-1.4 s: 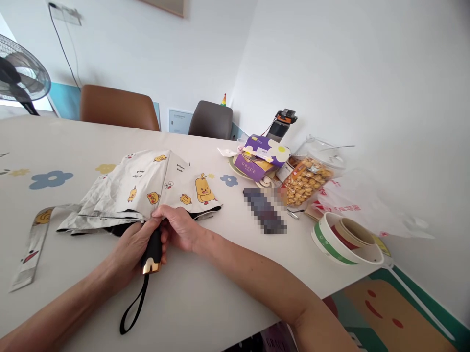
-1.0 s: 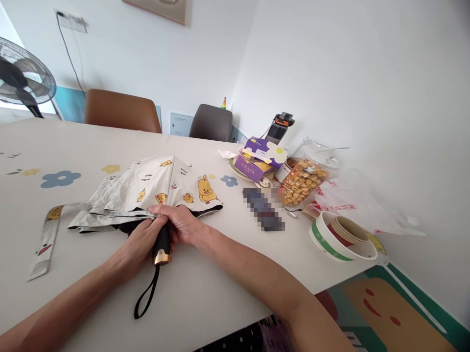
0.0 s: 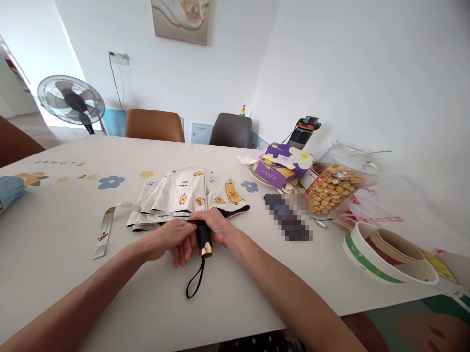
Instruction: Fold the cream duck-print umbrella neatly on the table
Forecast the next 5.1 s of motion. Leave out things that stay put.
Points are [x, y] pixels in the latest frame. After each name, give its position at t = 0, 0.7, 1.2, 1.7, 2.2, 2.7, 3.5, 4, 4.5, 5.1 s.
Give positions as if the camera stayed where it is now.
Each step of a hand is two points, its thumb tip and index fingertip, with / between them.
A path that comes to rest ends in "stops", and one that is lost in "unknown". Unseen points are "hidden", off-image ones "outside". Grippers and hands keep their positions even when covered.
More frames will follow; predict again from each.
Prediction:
cream duck-print umbrella: [191, 198] [202, 201] [201, 200] [203, 198] [193, 198] [193, 184] [201, 183] [208, 180] [194, 196] [196, 198]
left hand: [201, 225]/[195, 245] [190, 186]/[186, 181] [203, 187]/[196, 182] [185, 182]/[183, 180] [161, 199]/[157, 192] [174, 201]/[176, 200] [225, 183]/[229, 184] [191, 167]/[199, 152] [150, 197]/[159, 186] [148, 219]/[154, 217]
right hand: [190, 219]/[199, 219] [193, 224]/[201, 219] [195, 217]/[198, 215] [195, 215]/[200, 217] [192, 221]/[197, 221] [188, 203]/[193, 205] [200, 195]/[199, 195] [192, 200]/[193, 203] [191, 220]/[195, 219] [194, 218]/[199, 217]

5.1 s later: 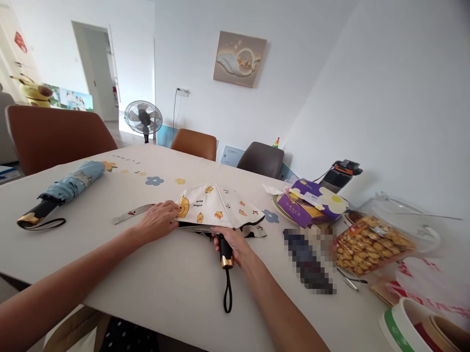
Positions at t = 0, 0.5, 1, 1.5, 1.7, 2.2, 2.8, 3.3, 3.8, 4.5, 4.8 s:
left hand: [176, 217]/[179, 217] [226, 213]/[226, 218] [218, 213]/[224, 214] [213, 203]/[213, 195] [205, 201]/[203, 194] [212, 200]/[214, 197] [243, 226]/[248, 224] [243, 183]/[253, 177] [173, 211]/[184, 202] [171, 216]/[181, 208] [174, 215]/[182, 210]
right hand: [212, 227]/[216, 229] [209, 231]/[213, 230] [213, 222]/[214, 229] [213, 231]/[214, 239] [214, 230]/[217, 238] [212, 230]/[216, 236] [215, 235]/[218, 233] [213, 231]/[216, 236] [211, 229]/[214, 233] [224, 213]/[215, 222] [214, 222]/[216, 231]

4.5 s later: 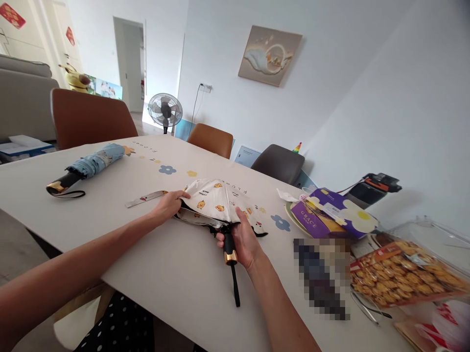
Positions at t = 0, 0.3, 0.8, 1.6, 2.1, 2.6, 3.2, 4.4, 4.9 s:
cream duck-print umbrella: [222, 206] [222, 207] [225, 206] [232, 205] [228, 202] [217, 195] [221, 196] [236, 207] [240, 209]
left hand: [178, 205]/[189, 198] [181, 204]/[190, 201] [213, 196]/[213, 187] [235, 199]/[225, 201] [224, 193]/[220, 194] unknown
right hand: [232, 209]/[221, 218] [220, 217]/[221, 227] [220, 219]/[220, 227] [219, 224]/[220, 229] [212, 226]/[219, 227] [213, 222]/[212, 229] [213, 215]/[203, 223] [223, 218]/[222, 221] [233, 216]/[232, 219]

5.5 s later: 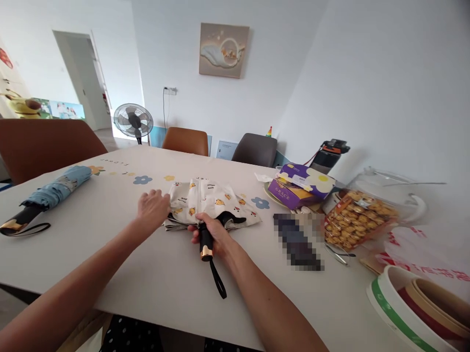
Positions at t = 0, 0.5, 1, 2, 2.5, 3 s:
left hand: [170, 205]/[169, 205] [226, 204]/[233, 205] [171, 186]/[187, 182] [186, 204]/[205, 200] [185, 209]/[201, 200] [184, 207]/[201, 197]

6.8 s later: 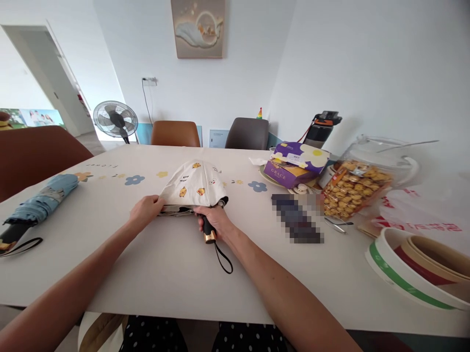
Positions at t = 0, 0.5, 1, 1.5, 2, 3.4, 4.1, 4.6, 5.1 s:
left hand: [162, 204]/[158, 211] [161, 206]/[155, 211] [159, 205]/[156, 208] [178, 195]/[179, 188] [214, 194]/[225, 187] [183, 173]/[177, 178] [178, 172]/[174, 180] [164, 172]/[161, 179] [236, 202]/[240, 201]
right hand: [194, 209]/[199, 210] [207, 190]/[201, 203] [199, 199]/[204, 204] [198, 201]/[200, 209] [199, 208]/[198, 205] stops

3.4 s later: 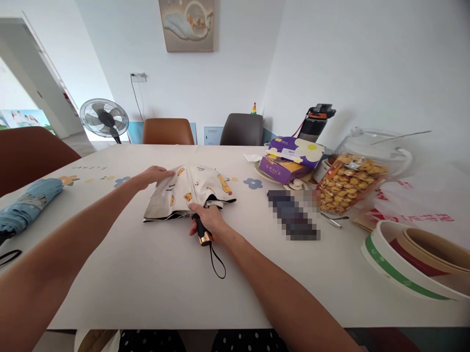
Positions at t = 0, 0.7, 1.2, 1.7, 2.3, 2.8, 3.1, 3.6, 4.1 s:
left hand: [175, 173]/[170, 177] [169, 172]/[166, 180] [155, 172]/[152, 180] [231, 200]/[234, 199] [218, 160]/[223, 162] [150, 195]/[159, 184] [152, 201]/[162, 190] [157, 203]/[165, 198] [174, 193]/[180, 196]
right hand: [190, 205]/[193, 212] [190, 206]/[192, 212] [189, 206]/[193, 212] [193, 207]/[194, 210] [190, 206]/[195, 212] [189, 206]/[193, 207] [194, 197]/[195, 203] [198, 194]/[198, 204] unknown

